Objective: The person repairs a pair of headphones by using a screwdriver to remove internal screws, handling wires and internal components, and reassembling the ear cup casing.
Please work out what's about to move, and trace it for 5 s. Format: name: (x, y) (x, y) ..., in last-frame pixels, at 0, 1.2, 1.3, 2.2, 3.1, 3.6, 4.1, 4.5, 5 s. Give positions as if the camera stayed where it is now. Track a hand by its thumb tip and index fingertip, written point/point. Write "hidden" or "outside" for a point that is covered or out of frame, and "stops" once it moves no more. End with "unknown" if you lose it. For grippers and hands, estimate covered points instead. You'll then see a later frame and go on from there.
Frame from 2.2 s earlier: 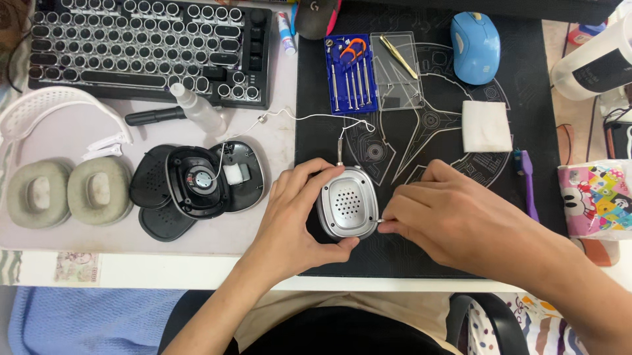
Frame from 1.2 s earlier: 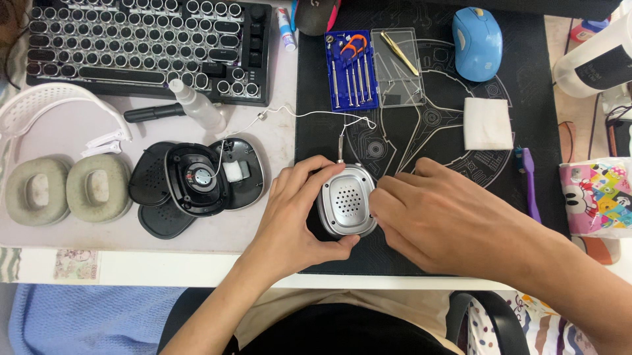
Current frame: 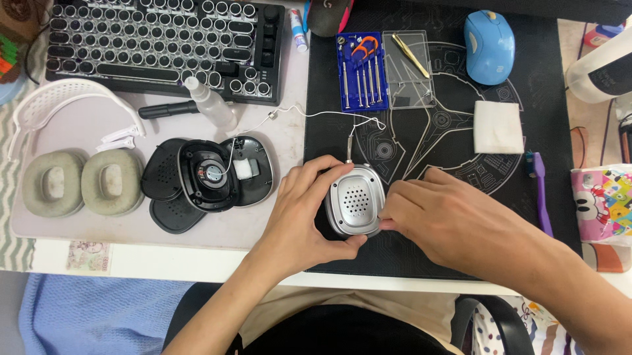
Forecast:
left hand: (359, 241)/(352, 168) (359, 242)/(352, 170) (360, 241)/(353, 170) (359, 242)/(352, 169) (345, 237)/(350, 170) (356, 241)/(351, 168) (346, 242)/(350, 169) (348, 240)/(351, 169) (353, 245)/(350, 170)
right hand: (382, 225)/(397, 223) (382, 223)/(399, 219) (383, 222)/(403, 222) (360, 216)/(377, 233) (339, 222)/(365, 224) (372, 216)/(361, 227) (323, 227)/(356, 227) (385, 223)/(363, 239) (354, 219)/(359, 227)

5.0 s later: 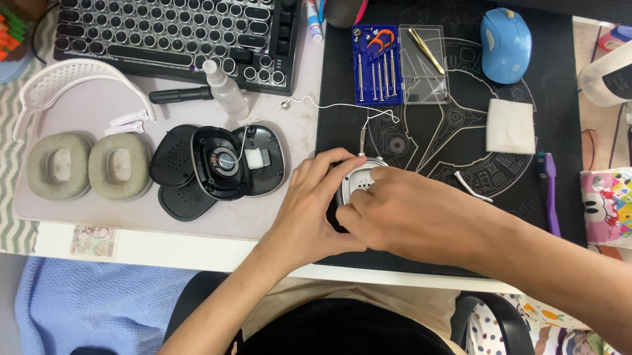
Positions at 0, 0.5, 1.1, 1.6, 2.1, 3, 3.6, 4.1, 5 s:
left hand: (365, 237)/(366, 162) (369, 235)/(367, 162) (369, 234)/(365, 162) (374, 234)/(358, 162) (374, 234)/(357, 181) (373, 235)/(358, 168) (374, 233)/(360, 163) (374, 235)/(361, 174) (374, 235)/(359, 168)
right hand: (368, 211)/(372, 219) (367, 213)/(360, 210) (370, 209)/(361, 213) (397, 167)/(369, 173) (366, 159)/(368, 175) (375, 166)/(360, 165) (374, 162)/(374, 179) (377, 163)/(365, 171) (377, 175)/(383, 192)

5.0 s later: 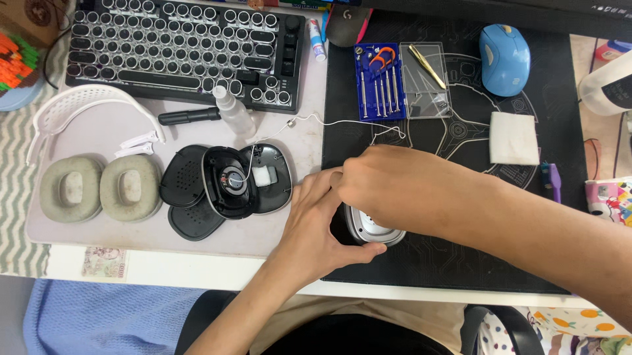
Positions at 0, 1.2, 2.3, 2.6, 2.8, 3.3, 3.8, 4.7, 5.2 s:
silver headphone ear cup: (373, 211) (375, 212) (381, 180) (411, 177) (415, 173) (430, 170) (386, 189) (357, 198) (356, 198)
small metal precision screwdriver: hidden hidden (464, 188) (452, 180) (450, 183) (446, 192) (441, 202) (431, 181) (453, 172)
left hand: (381, 250)/(364, 183) (382, 251)/(362, 187) (398, 213)/(354, 154) (425, 212)/(382, 152) (379, 194)/(372, 157) (368, 189)/(363, 156) (405, 232)/(363, 150) (368, 241)/(339, 164) (366, 243)/(339, 166)
right hand: (381, 189)/(389, 206) (383, 175)/(389, 200) (447, 177)/(475, 195) (421, 186)/(416, 164) (428, 193)/(431, 166) (438, 185)/(453, 165) (419, 199)/(406, 169) (409, 179)/(415, 177) (429, 165)/(433, 161)

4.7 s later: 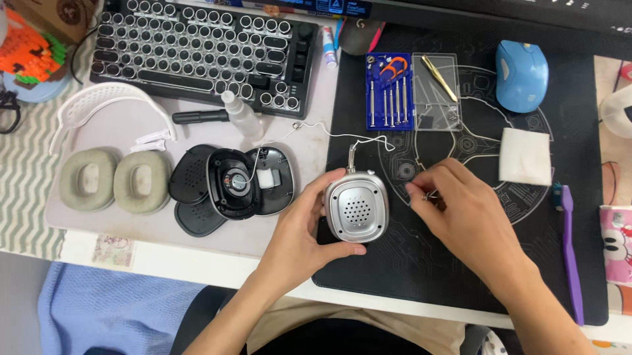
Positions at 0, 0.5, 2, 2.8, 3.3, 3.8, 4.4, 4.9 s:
small metal precision screwdriver: (434, 195) (458, 188) hidden hidden (406, 202) (402, 204) (397, 207) (359, 207)
right hand: (412, 192)/(418, 191) (434, 180)/(438, 176) (427, 104)/(434, 107) (439, 114)/(440, 109) (388, 201)/(387, 199) (347, 201)/(341, 199) (395, 205)/(369, 197) (353, 207)/(345, 203)

